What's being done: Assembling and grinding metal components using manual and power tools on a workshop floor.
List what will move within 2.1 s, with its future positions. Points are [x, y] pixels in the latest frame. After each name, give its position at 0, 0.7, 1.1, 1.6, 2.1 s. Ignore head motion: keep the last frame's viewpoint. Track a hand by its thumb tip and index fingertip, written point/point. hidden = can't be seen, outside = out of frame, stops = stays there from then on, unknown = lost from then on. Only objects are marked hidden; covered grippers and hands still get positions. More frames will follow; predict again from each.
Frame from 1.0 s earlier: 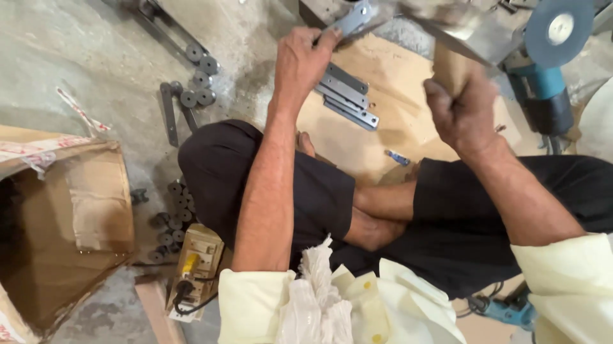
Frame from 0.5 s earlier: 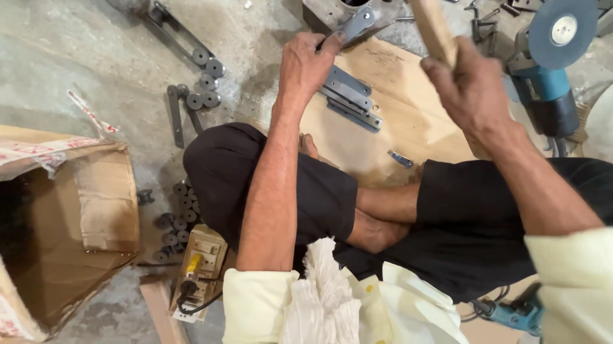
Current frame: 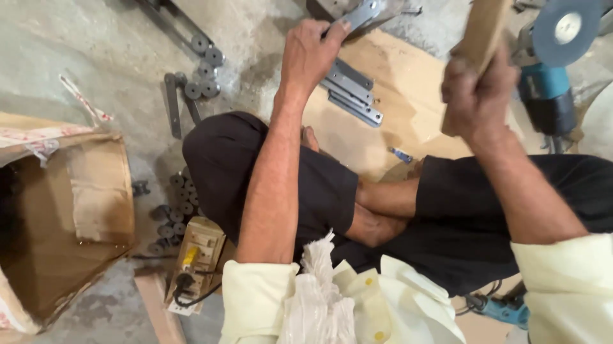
wooden-handled hammer: [481, 36] [419, 55] [434, 90] [420, 103] hidden
grey flat metal hinge assembly: [354, 20] [355, 25] [347, 8] [362, 12] outside
left hand: [343, 25]/[329, 44] [343, 28]/[328, 51] [331, 8]/[334, 40] [354, 17]/[358, 41] outside
right hand: [447, 54]/[447, 53] [420, 73]/[432, 73] [435, 106]/[458, 91] outside [376, 49]/[375, 41]

